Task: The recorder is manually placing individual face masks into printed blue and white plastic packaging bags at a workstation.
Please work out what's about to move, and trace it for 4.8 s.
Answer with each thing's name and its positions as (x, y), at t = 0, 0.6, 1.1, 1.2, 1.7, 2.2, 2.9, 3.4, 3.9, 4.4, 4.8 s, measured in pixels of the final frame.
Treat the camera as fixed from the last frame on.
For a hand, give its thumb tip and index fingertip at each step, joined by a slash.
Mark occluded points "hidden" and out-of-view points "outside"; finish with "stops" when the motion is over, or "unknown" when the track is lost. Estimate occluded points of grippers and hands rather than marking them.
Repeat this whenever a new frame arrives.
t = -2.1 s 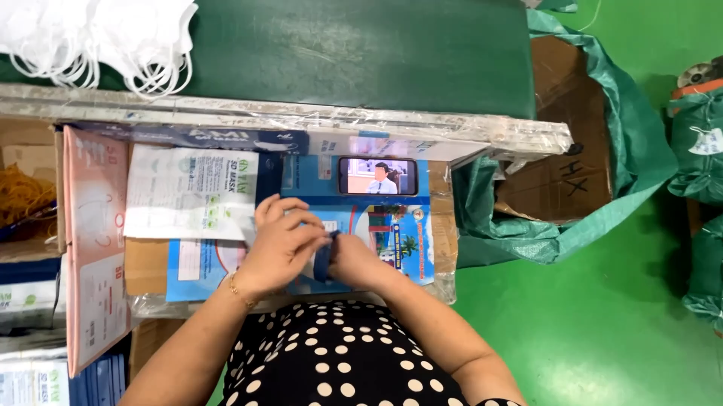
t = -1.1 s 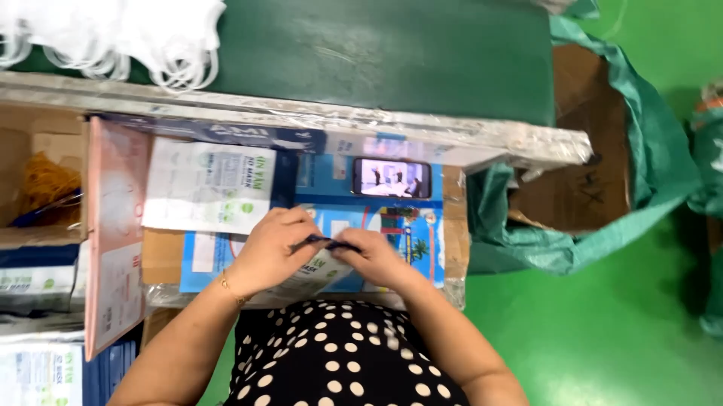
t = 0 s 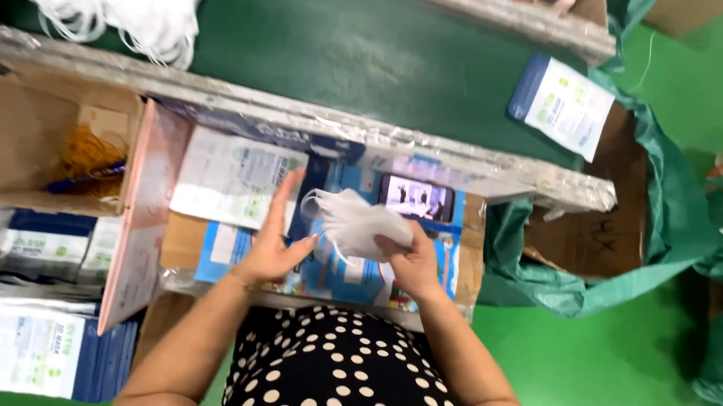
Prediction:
blue and white mask bag: (249, 180) (249, 180) (246, 181) (244, 183) (310, 199) (326, 248) (337, 271) (335, 271) (500, 156) (608, 128) hidden
stack of white face masks: (361, 223) (354, 247) (401, 241) (373, 243) (334, 244) (347, 240) hidden hidden hidden hidden hidden
stack of white face masks: (158, 25) (158, 25) (158, 25) (158, 25) (158, 25) (158, 25) (158, 25) (158, 25) (243, 20) (364, 152) (367, 239)
left hand: (320, 247)/(307, 183) (343, 269)/(358, 219) (299, 206)/(296, 184) (293, 198)/(292, 184) (329, 235)/(322, 227) (336, 227)/(334, 206) (337, 241)/(333, 231) (330, 243)/(333, 238) (282, 101)/(251, 36) (342, 160)/(349, 142) (339, 260)/(351, 209)
right hand: (378, 243)/(384, 224) (352, 257)/(347, 244) (393, 261)/(392, 247) (383, 267)/(377, 241) (346, 247)/(355, 229) (340, 265)/(338, 247) (349, 258)/(352, 242) (347, 260)/(354, 261) (459, 220)/(447, 209) (408, 233)/(427, 199) (360, 259)/(372, 231)

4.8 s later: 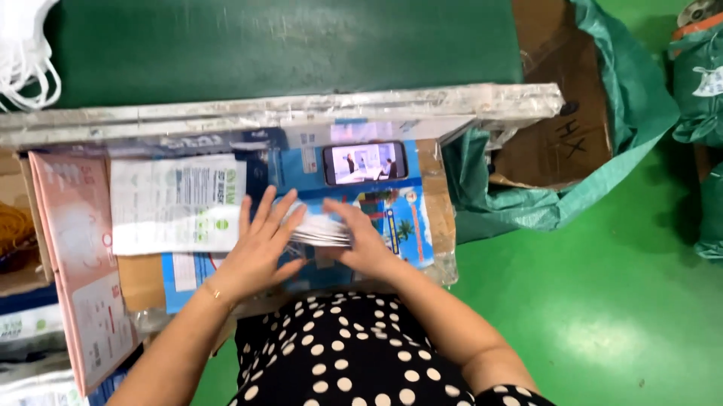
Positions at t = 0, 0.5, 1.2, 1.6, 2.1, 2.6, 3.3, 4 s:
blue and white mask bag: (190, 205) (190, 205) (208, 207) (230, 212) (252, 229) (292, 264) (291, 279) (445, 95)
stack of white face masks: (319, 230) (324, 235) (322, 231) (295, 261) (315, 230) hidden hidden hidden
stack of white face masks: (23, 47) (23, 47) (23, 47) (23, 47) (23, 47) (23, 47) (23, 47) (84, 23)
left hand: (302, 257)/(294, 204) (316, 249)/(322, 211) (262, 219)/(256, 205) (272, 230)/(261, 225) (299, 244)/(290, 246) (305, 250)/(304, 242) (302, 263)/(297, 255) (173, 92)/(104, 24)
right hand: (326, 248)/(327, 218) (326, 248)/(320, 225) (338, 246)/(333, 223) (304, 273)/(299, 246) (311, 250)/(308, 243) (327, 279)/(325, 276) (313, 258)/(309, 251) (418, 183)/(394, 177)

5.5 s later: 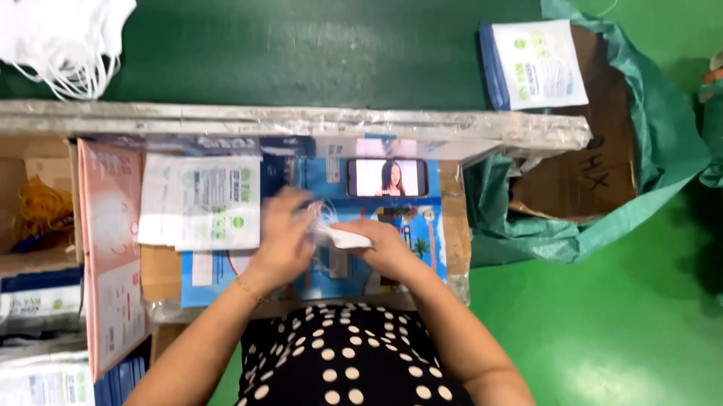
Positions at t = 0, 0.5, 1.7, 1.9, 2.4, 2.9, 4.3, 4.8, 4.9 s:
blue and white mask bag: (220, 202) (221, 205) (303, 262) (289, 258) (291, 286) (302, 283) (545, 60) stops
stack of white face masks: (339, 233) (352, 226) (345, 263) hidden hidden hidden hidden hidden hidden
stack of white face masks: (73, 39) (73, 39) (73, 39) (73, 39) (73, 39) (73, 39) (311, 179) (323, 237) (327, 240)
left hand: (306, 240)/(318, 206) (265, 208)/(262, 196) (317, 248)/(318, 246) (291, 229)/(293, 230) (306, 260)/(303, 252) (308, 267)/(306, 258) (289, 194)/(298, 181) (313, 257)/(306, 201) (308, 260)/(322, 207)
right hand: (345, 250)/(335, 228) (356, 244)/(348, 223) (322, 275)/(316, 255) (323, 274)/(317, 262) (324, 274)/(317, 223) (321, 274)/(316, 253) (383, 230)/(377, 170) (338, 250)/(329, 226) (326, 267)/(328, 212)

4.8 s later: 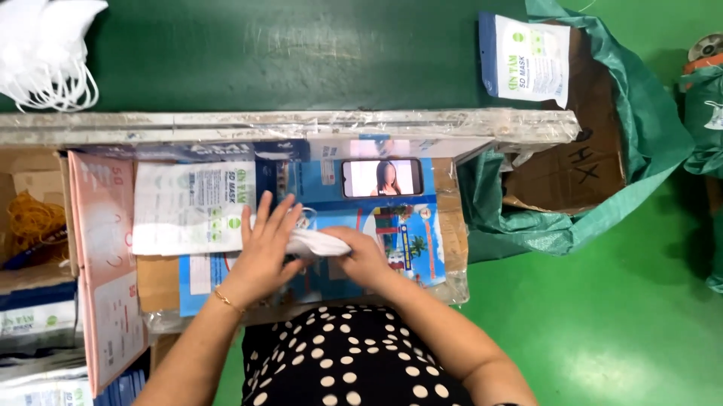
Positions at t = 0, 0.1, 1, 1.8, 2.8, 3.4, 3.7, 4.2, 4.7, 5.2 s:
blue and white mask bag: (203, 208) (203, 208) (221, 206) (261, 231) (305, 279) (317, 284) (309, 275) (520, 59) stops
stack of white face masks: (51, 51) (51, 51) (51, 51) (51, 51) (51, 51) (51, 51) (51, 51) (51, 34) (132, 36) (307, 228)
left hand: (307, 264)/(298, 207) (302, 266)/(314, 213) (276, 215)/(271, 207) (311, 241)/(301, 244) (300, 257)/(300, 245) (297, 258)/(300, 252) (281, 247)/(281, 242) (126, 87)/(40, 15) (137, 78)/(140, 64) (296, 246)/(305, 228)
right hand: (331, 255)/(322, 231) (320, 272)/(321, 217) (351, 255)/(329, 232) (323, 247)/(324, 234) (324, 279)/(312, 265) (321, 263)/(327, 259) (324, 267)/(328, 262) (349, 234)/(348, 218) (346, 234)/(346, 227) (328, 257)/(352, 190)

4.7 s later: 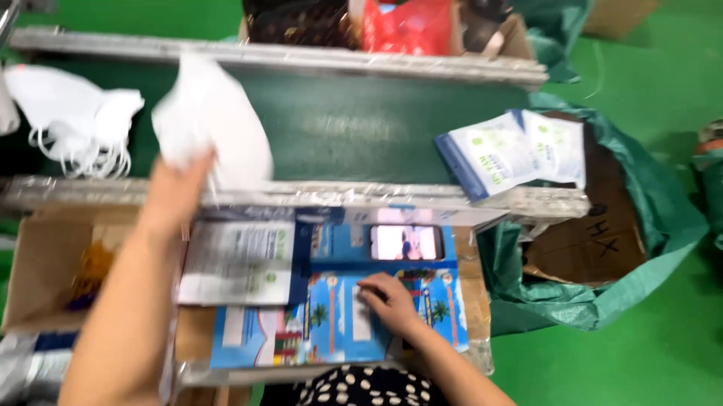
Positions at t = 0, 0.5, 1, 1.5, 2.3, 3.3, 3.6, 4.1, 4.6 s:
blue and white mask bag: (246, 263) (246, 263) (246, 263) (246, 263) (234, 257) (292, 277) (308, 305) (306, 314) (319, 326)
stack of white face masks: (215, 126) (334, 280) (343, 279) (340, 294) (334, 288) (347, 286) (340, 301) hidden hidden
left hand: (208, 154)/(210, 143) (319, 299)/(327, 283) (325, 297)/(294, 239) (327, 309)/(333, 268) (284, 276)/(282, 259) (325, 302)/(320, 305) (321, 292)/(319, 285) (314, 291)/(314, 285) (322, 310)/(323, 300)
right hand: (364, 291)/(365, 283) (349, 311)/(373, 249) (364, 290)/(366, 275) (335, 323)/(336, 280) (355, 313)/(337, 287) (331, 314)/(326, 308) (332, 325)/(325, 315) (336, 323)/(333, 322) (335, 311)/(332, 301)

